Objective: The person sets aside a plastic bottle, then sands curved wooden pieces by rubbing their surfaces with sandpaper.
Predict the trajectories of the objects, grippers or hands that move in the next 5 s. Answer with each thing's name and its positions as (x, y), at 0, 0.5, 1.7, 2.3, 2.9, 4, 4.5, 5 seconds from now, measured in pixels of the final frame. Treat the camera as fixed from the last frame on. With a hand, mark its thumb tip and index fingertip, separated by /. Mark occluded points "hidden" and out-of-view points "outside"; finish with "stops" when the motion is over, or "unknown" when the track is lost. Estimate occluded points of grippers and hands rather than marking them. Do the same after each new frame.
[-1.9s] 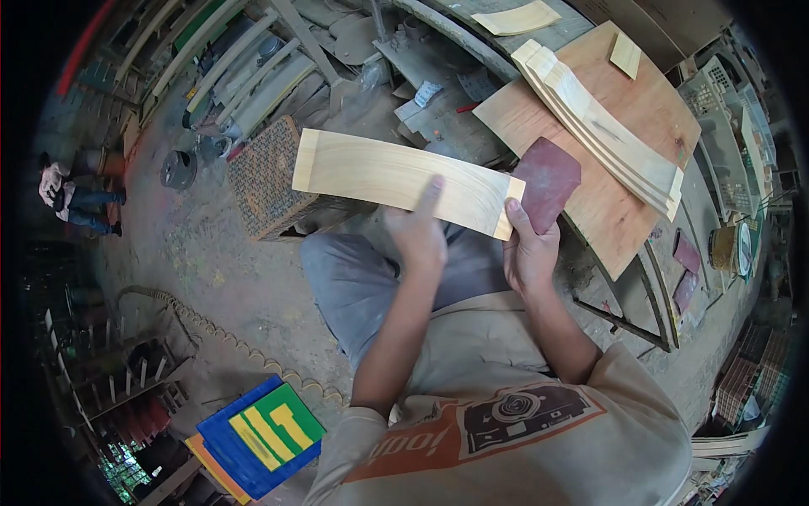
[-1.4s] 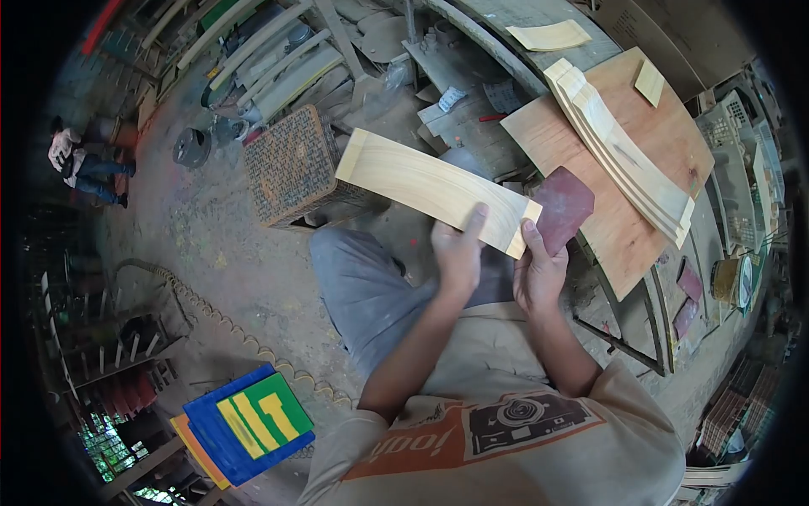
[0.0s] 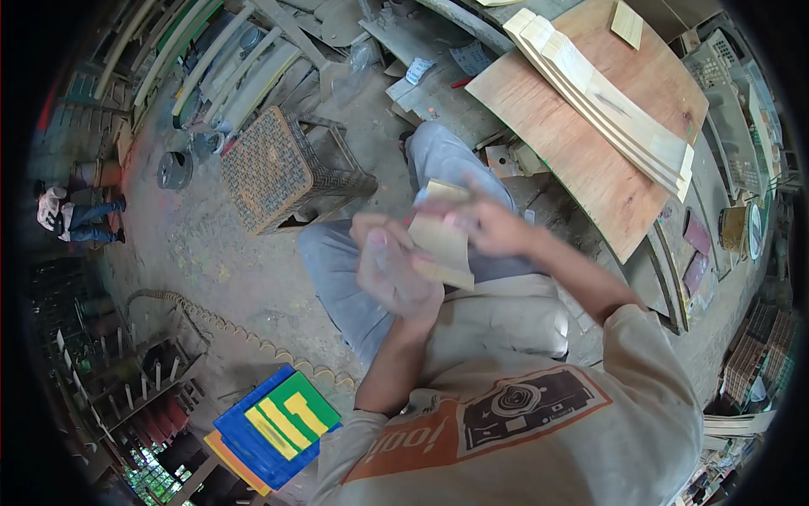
curved pale wooden slat: (440, 240) (411, 221) (406, 243) (403, 237) (403, 225) (426, 216) (441, 205) (438, 213)
maroon sandpaper with blue backing: (444, 210) (430, 193) (431, 186) (432, 183) (430, 191) (429, 181) (457, 176) (456, 199)
left hand: (366, 231)/(406, 248) (324, 193)/(359, 210) (340, 217)/(372, 230) (332, 198)/(363, 212) (332, 191)/(355, 196) (359, 184)/(376, 207) (370, 182)/(389, 217) (363, 185)/(373, 217)
right hand: (449, 224)/(425, 213) (442, 215)/(420, 208) (440, 211)/(429, 204) (444, 207)/(429, 207) (450, 197)/(435, 190) (434, 233)/(401, 233) (457, 209)/(434, 208) (466, 222)/(439, 215)

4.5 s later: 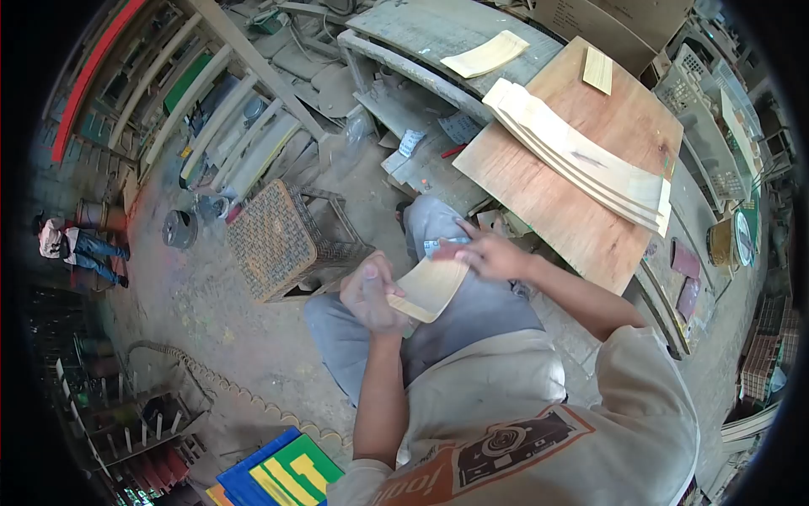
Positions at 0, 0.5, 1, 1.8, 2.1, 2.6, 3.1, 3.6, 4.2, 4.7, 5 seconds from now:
curved pale wooden slat: (434, 281) (432, 287) (430, 286) (423, 292) (413, 294) (418, 299) (418, 298) (430, 300) (426, 295) (426, 299) (416, 303)
maroon sandpaper with blue backing: (449, 249) (448, 271) (429, 302) (424, 308) (420, 307) (450, 271) (462, 258) (439, 293) (459, 269) (422, 300) (410, 302)
left hand: (372, 265)/(389, 293) (366, 267)/(375, 294) (364, 264)/(377, 292) (368, 282)/(386, 303) (356, 286)/(374, 306) (370, 286)/(387, 307) (365, 295)/(383, 310) (390, 295)/(393, 308) (371, 294)/(381, 311) (376, 309)/(382, 317) (386, 318)/(377, 318)
right hand: (450, 280)/(430, 280) (458, 292)/(434, 287) (464, 297)/(443, 293) (461, 305)/(438, 300) (453, 310)/(432, 308) (471, 280)/(456, 271) (472, 282)/(459, 271) (462, 308)/(440, 302) (475, 296)/(456, 287) (453, 308)/(432, 303) (442, 302)/(424, 297)

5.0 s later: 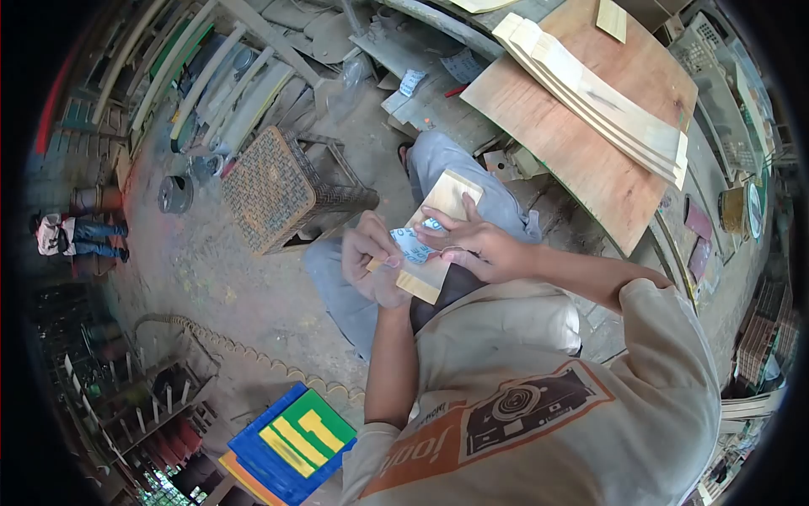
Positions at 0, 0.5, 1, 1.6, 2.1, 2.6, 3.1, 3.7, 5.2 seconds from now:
curved pale wooden slat: (427, 238) (420, 251) (427, 241) (409, 235) (397, 202) (448, 245) (450, 195) (354, 231) (386, 238)
maroon sandpaper with blue backing: (418, 240) (420, 213) (445, 178) (459, 139) (465, 66) (372, 75) (404, 42) (447, 102) (436, 215)
left hand: (394, 256)/(383, 256) (389, 255)/(364, 247) (385, 264)/(363, 253) (371, 269)/(373, 246) (356, 257)/(340, 247) (443, 170)/(437, 147) (447, 293)/(457, 244) (383, 234)/(351, 187) (391, 253)/(349, 207)
right hand: (453, 240)/(432, 235) (450, 217)/(437, 213) (457, 191)/(448, 179) (458, 158)/(464, 169) (459, 79)/(466, 100) (386, 100)/(404, 99) (405, 60)/(422, 61) (459, 106)/(453, 111) (442, 235)/(431, 221)

